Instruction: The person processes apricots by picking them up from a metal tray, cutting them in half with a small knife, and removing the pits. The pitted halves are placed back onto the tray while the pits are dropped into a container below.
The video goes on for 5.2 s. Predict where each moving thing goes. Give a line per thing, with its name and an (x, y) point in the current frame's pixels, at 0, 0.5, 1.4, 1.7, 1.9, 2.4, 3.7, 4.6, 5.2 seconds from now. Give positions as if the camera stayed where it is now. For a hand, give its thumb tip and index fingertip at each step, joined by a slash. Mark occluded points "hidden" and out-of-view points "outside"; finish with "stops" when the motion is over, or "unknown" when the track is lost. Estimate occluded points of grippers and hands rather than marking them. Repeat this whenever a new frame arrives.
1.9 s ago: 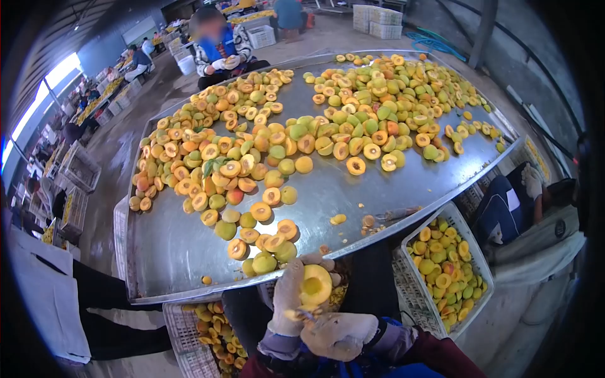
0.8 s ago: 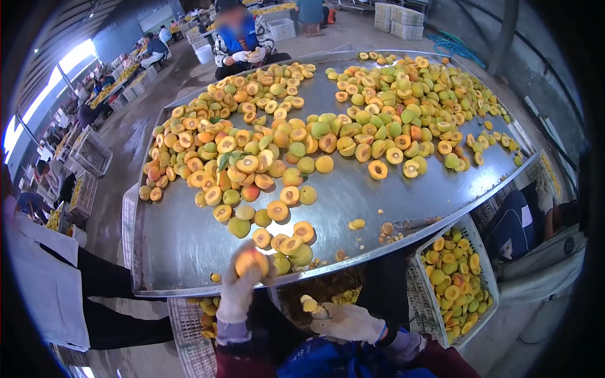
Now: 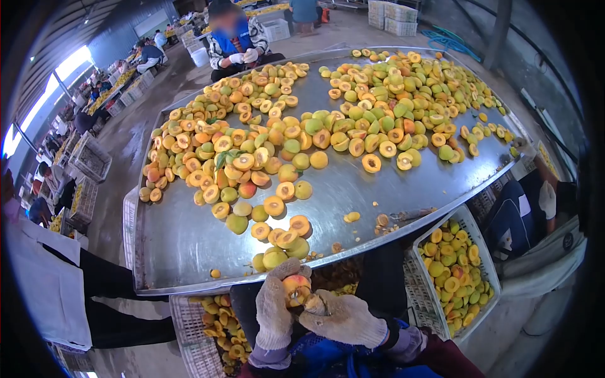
small metal pitting knife: (308, 301) (315, 307) (318, 326) (326, 298) (308, 300) (308, 289) (317, 305) (330, 308) (323, 304)
red-blushed apricot half: (296, 289) (309, 289) (302, 288) hidden hidden hidden hidden hidden hidden
yellow-orange apricot half: (261, 231) (261, 231) (261, 231) (261, 231) (261, 231) (271, 245) (306, 291) (336, 298) (326, 295)
left hand: (267, 279)/(293, 265) (286, 278)/(302, 265) (272, 263)/(310, 266) (218, 298)/(210, 293) (247, 253)/(239, 246) (268, 243)/(265, 233) (296, 292)/(301, 271) (332, 291)/(344, 285) (296, 275)/(330, 277)
right hand: (301, 324)/(313, 306) (307, 322)/(312, 328) (336, 350)/(328, 355) (331, 323)/(322, 326) (312, 322)/(319, 328) (307, 308)/(313, 315) (310, 328)/(317, 330) (337, 328)/(328, 338) (331, 326)/(321, 336)

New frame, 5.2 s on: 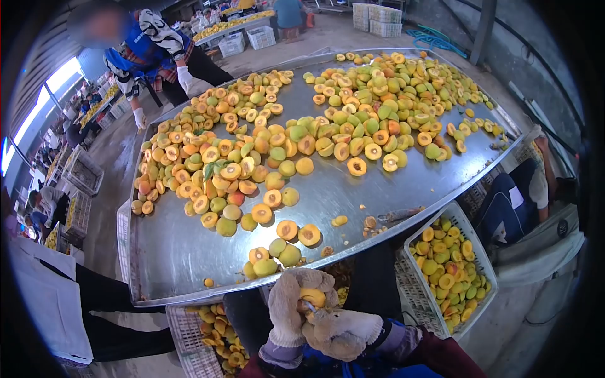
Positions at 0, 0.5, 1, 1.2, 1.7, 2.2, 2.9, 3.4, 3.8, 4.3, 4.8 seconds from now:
small metal pitting knife: (310, 307) (325, 297) (316, 296) (318, 295) (308, 294) (300, 303) (302, 308) (301, 311) (309, 320) (311, 323) (310, 308)
yellow-orange apricot half: (312, 299) (224, 304) hidden hidden hidden hidden hidden hidden hidden hidden hidden
orange apricot half: (287, 230) (287, 230) (289, 230) (294, 236) (277, 268) (273, 297) (282, 302) (289, 303) (309, 309) (315, 315) (227, 310)
left hand: (281, 280)/(315, 281) (205, 289)/(218, 288) (288, 226)/(274, 225) (300, 236)/(286, 227) (292, 273)/(276, 246) (245, 284)/(275, 267) (248, 289)/(280, 272) (273, 304)/(289, 277) (297, 304)/(316, 291) (289, 310)/(320, 296) (212, 297)/(222, 295)
right hand: (319, 329)/(310, 339) (330, 319)/(318, 318) (319, 318)/(321, 321) (321, 313)/(327, 319) (309, 314)/(314, 312) (294, 326)/(307, 308) (293, 331)/(309, 313) (295, 335)/(300, 335) (306, 342)/(312, 348) (323, 333)/(306, 341) (320, 331)/(319, 337)

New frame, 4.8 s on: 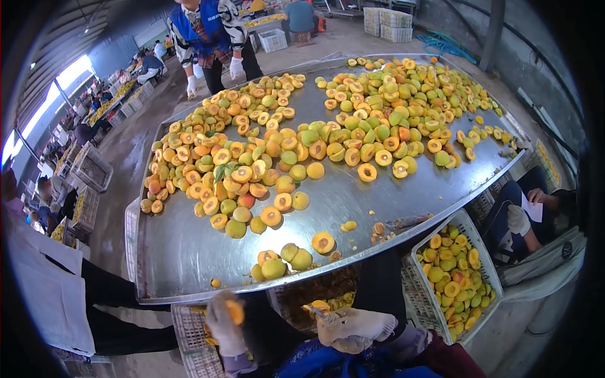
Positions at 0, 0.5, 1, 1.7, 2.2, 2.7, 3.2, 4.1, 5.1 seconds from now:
small metal pitting knife: (317, 312) (326, 302) (328, 296) (317, 305) (327, 311) (325, 320) (323, 328) (321, 306) (321, 308)
yellow-orange apricot half: (323, 243) (324, 241) (304, 269) (312, 294) (326, 293) (325, 302) (325, 311) hidden hidden
green-yellow apricot half: (289, 252) (289, 252) (289, 252) (289, 252) (289, 252) (289, 252) (289, 252) (294, 245) (311, 296)
left hand: (219, 298)/(230, 296) (324, 243)/(312, 230) (307, 268)/(306, 250) (289, 287)/(311, 274) (313, 275)/(333, 281) (340, 293)/(337, 283) (310, 296)/(329, 293) (304, 248)/(293, 233) (296, 295)/(310, 270)
right hand: (326, 335)/(325, 340) (328, 319)/(335, 322) (326, 313)/(327, 305) (312, 327)/(314, 320) (317, 330)/(322, 334) (330, 334)/(332, 342) (331, 348)/(320, 352) (320, 326)/(329, 329) (314, 329)/(313, 320)

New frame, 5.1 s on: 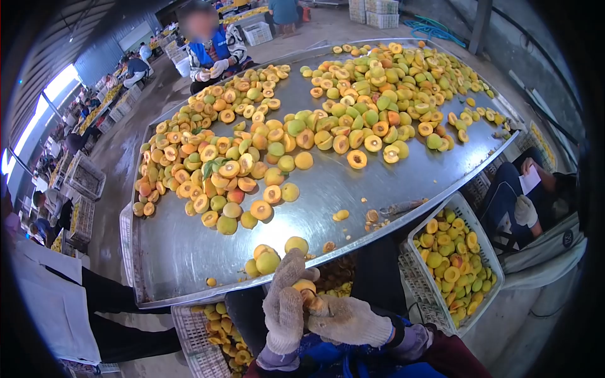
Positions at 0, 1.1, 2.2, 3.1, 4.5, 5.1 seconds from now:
small metal pitting knife: (314, 303) hidden (322, 314) (317, 298) (328, 301) (317, 320)
green-yellow apricot half: (303, 291) hidden (242, 305) hidden hidden hidden
green-yellow apricot half: (296, 247) (296, 247) (296, 247) (293, 252) (321, 286) (336, 297)
left hand: (284, 292)/(298, 264) (333, 292)/(333, 283) (222, 291)/(239, 291) (283, 244)/(292, 231) (319, 290)/(322, 268) (338, 300)/(340, 281)
right hand: (308, 325)/(307, 316) (330, 335)/(333, 343) (333, 336)/(333, 341) (314, 316)/(324, 320) (322, 323)/(329, 331) (334, 333)/(324, 338)

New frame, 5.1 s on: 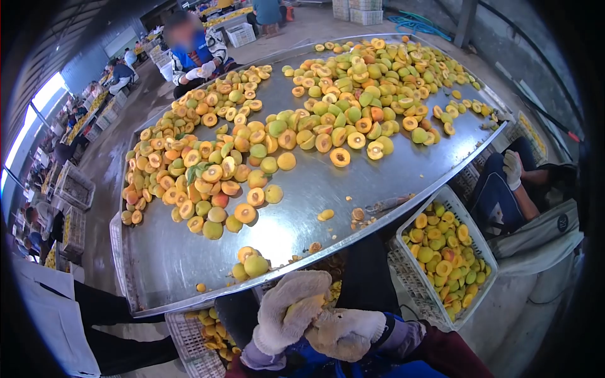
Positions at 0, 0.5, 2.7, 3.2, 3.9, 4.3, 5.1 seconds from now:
small metal pitting knife: (304, 323) (296, 338) hidden hidden (357, 245) (346, 259) (311, 297)
green-yellow apricot half: (320, 301) (305, 297) hidden hidden hidden hidden hidden
orange apricot half: hidden hidden hidden hidden (250, 216) (314, 273) (264, 306)
apricot half with pit: (245, 214) (245, 214) hidden hidden (263, 245) stops
left hand: (319, 304)/(322, 284) (272, 277)/(306, 270) unknown
right hand: (320, 337)/(311, 342) (321, 361)/(312, 357) unknown

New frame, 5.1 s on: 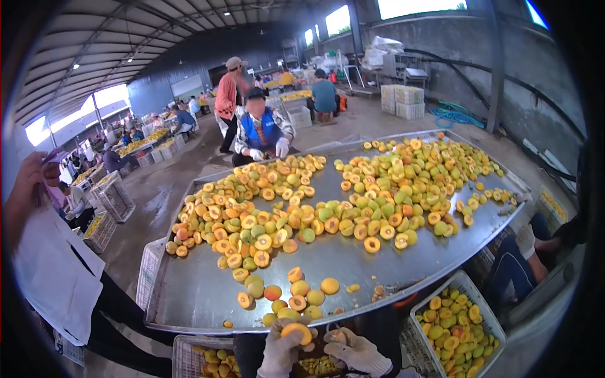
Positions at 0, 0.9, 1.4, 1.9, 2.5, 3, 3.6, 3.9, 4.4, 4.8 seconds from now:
small metal pitting knife: (334, 333) (316, 351) (318, 354) (324, 353) hidden hidden (329, 347) (327, 344) (326, 339) (327, 336)
orange apricot half: (296, 334) (306, 342) (312, 343) (323, 342) (329, 342) (327, 342) (331, 341) (332, 342) (327, 333) (328, 328)
left hand: (301, 335)/(297, 326) (281, 328)/(310, 325) (304, 324)/(327, 324) (316, 331)/(320, 331) (322, 331)/(326, 331) (324, 328)/(330, 331) (317, 335)/(332, 328) (333, 341)/(340, 333) (313, 315)/(333, 320) (322, 308)/(339, 318)
right hand: (330, 344)/(331, 341) (307, 367)/(323, 357) (311, 366)/(317, 370) (316, 366)/(318, 374) (319, 365)/(319, 375) (319, 366)/(319, 375) (331, 363)/(329, 374) (330, 366)/(325, 376) (328, 354)/(317, 363) (330, 350)/(324, 359)

